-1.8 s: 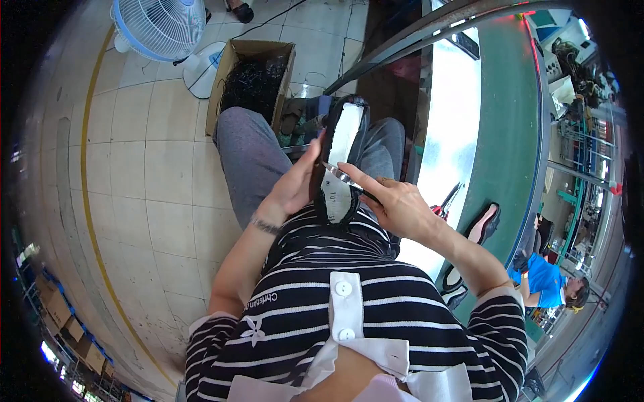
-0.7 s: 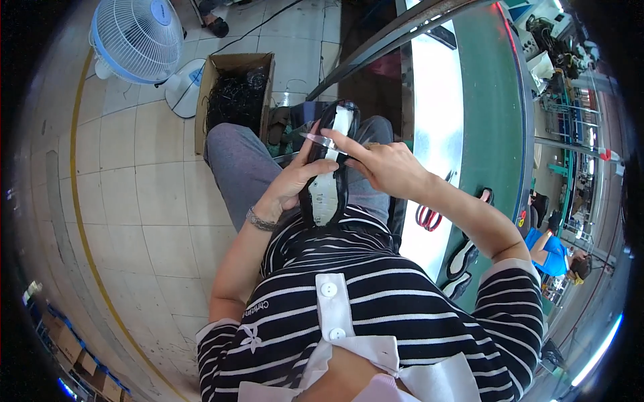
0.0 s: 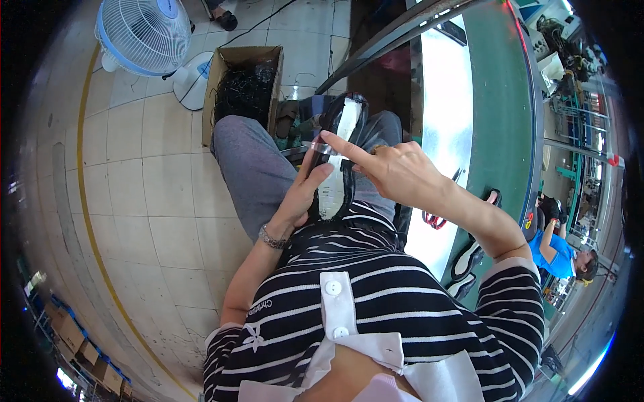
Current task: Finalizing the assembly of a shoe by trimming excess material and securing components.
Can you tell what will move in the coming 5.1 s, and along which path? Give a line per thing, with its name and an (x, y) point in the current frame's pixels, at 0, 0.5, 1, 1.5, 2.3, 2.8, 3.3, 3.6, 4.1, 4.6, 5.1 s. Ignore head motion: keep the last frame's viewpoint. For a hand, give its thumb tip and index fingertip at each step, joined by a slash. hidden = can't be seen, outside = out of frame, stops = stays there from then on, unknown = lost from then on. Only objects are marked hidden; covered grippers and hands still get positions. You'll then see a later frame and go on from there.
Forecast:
black shoe with white insole: (336, 161) (337, 155) (338, 155) (337, 155) (305, 167) (310, 146) (466, 138) (484, 159) (499, 182) stops
green-handled pincer pliers: (335, 154) (327, 167) (320, 210) (324, 206) (350, 136) (439, 152) (447, 157) stops
left hand: (328, 167)/(320, 144) (324, 175)/(316, 145) (330, 204)/(323, 166) (336, 213)/(337, 206) (284, 195)/(293, 187) (274, 160)/(285, 167) (433, 175)/(407, 152) (404, 178)/(384, 171) (327, 188)/(315, 182) (308, 186)/(290, 181) (308, 186)/(297, 182)
right hand: (359, 172)/(332, 134) (350, 185)/(324, 147) (353, 208)/(311, 195) (357, 212)/(320, 186) (345, 159)/(346, 114) (422, 158)/(441, 148) (414, 187)/(426, 136) (484, 171)/(477, 164) (454, 148)/(457, 143) (398, 147)/(399, 137) (494, 154)/(479, 133)

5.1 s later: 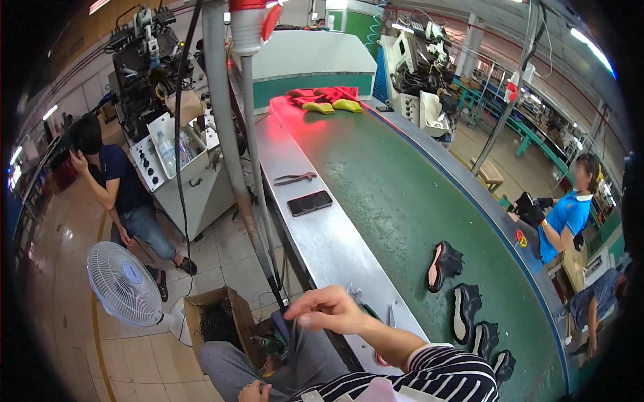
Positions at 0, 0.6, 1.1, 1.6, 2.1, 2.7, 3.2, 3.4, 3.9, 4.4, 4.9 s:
left hand: (269, 385)/(263, 384) (268, 380)/(268, 379) (252, 376)/(257, 374) (256, 376)/(260, 374) (258, 376)/(263, 374) (252, 369)/(255, 367) (248, 362)/(253, 353) (217, 351)/(220, 346) stops
right hand: (300, 320)/(287, 313) outside (322, 373)/(330, 366) (307, 374)/(314, 367) (301, 383)/(306, 377) (301, 369)/(302, 361) (308, 349)/(305, 351) (306, 349)/(301, 351) stops

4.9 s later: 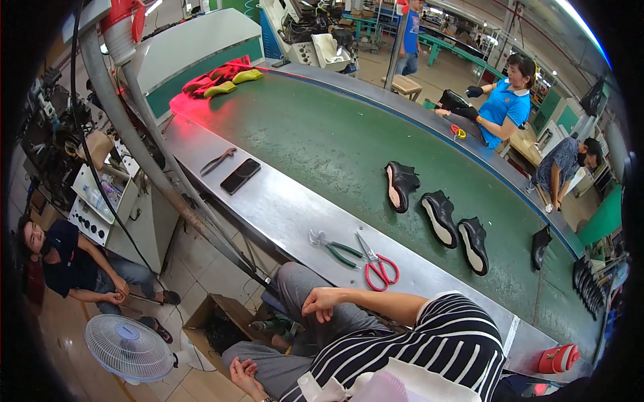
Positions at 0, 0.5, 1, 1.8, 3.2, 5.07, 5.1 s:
right hand: (306, 311)/(303, 315) (303, 312)/(300, 316) (302, 312)/(300, 316) (301, 312)/(300, 315) (300, 309)/(298, 313) (291, 295)/(298, 311) (291, 295)/(298, 311)

